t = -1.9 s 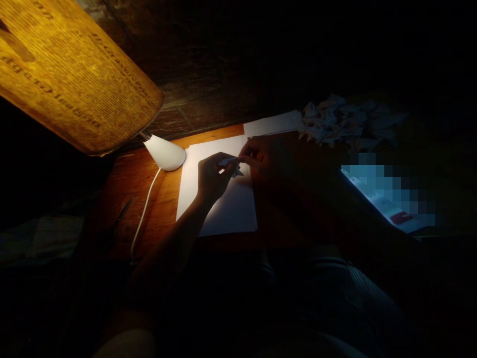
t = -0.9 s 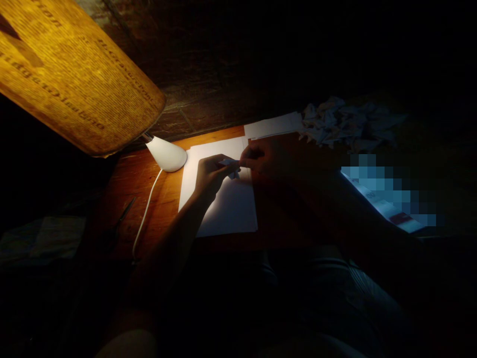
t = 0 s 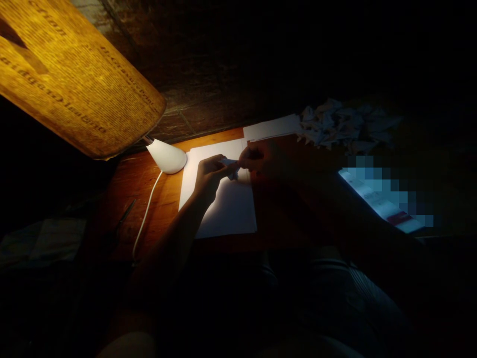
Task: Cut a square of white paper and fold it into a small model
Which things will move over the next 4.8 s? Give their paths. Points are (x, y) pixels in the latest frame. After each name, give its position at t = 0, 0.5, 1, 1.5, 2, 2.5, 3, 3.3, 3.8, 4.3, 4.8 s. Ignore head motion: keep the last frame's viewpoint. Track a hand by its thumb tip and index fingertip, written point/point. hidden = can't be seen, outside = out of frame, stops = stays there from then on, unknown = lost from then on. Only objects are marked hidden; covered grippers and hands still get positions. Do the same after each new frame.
small folded white paper model: (233, 167) (238, 153) (234, 159) (234, 158) (236, 163) (236, 161) (239, 163) (238, 166) (238, 165) stops
left hand: (242, 163)/(232, 169) (238, 160)/(237, 163) (239, 163)/(236, 165) (224, 155)/(221, 143) (235, 161)/(227, 156) (235, 164)/(228, 151) (236, 163)/(228, 165) (237, 166)/(227, 168) (239, 165)/(231, 164) (241, 166)/(230, 167) (235, 161)/(227, 156)
right hand: (234, 166)/(244, 167) (235, 149)/(247, 155) (230, 151)/(245, 160) (232, 161)/(242, 161) (232, 157)/(242, 162) (235, 163)/(242, 162) (236, 163)/(243, 163) (238, 166)/(243, 166) (238, 164)/(237, 163) (237, 168)/(238, 167) (239, 163)/(242, 161)

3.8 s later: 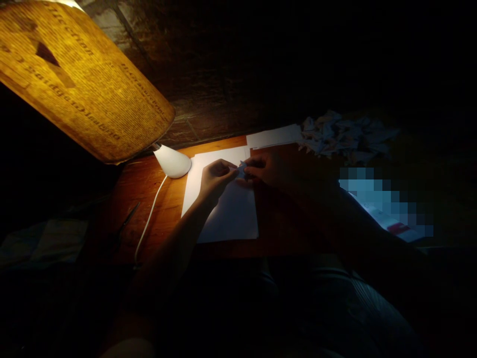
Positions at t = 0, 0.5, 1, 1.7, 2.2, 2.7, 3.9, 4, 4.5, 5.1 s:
small folded white paper model: (241, 171) (240, 172) (240, 169) (241, 162) (244, 164) (242, 161) (243, 175) (242, 172) (239, 173) (238, 170)
left hand: (242, 171)/(235, 170) (244, 173)/(234, 173) (239, 168)/(231, 163) (248, 169)/(239, 171) (249, 173)/(238, 175) (245, 172)/(236, 171) (245, 173)/(237, 167) (240, 166)/(233, 162) (235, 167)/(231, 163) (231, 166)/(224, 161)
right hand: (241, 171)/(241, 170) (241, 175)/(241, 173) (242, 169)/(245, 168) (244, 166)/(248, 167) (241, 170)/(252, 174) (245, 169)/(250, 168) (243, 169)/(245, 171) (243, 166)/(246, 169) (241, 169)/(247, 173) (246, 170)/(244, 166)

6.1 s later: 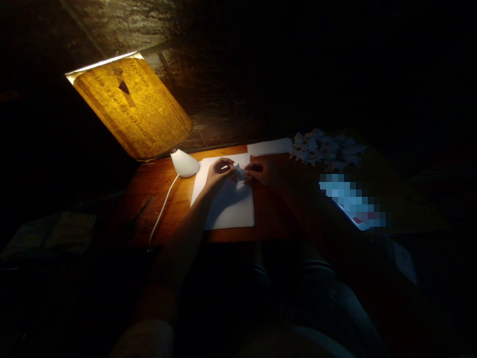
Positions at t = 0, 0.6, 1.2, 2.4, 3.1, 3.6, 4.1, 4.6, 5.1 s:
left hand: (238, 171)/(231, 165) (236, 168)/(233, 169) (235, 180)/(237, 174) (225, 172)/(225, 170) stops
right hand: (244, 174)/(244, 171) (252, 161)/(248, 167) (249, 164)/(248, 171) (249, 171)/(246, 176) (278, 210)/(273, 209) stops

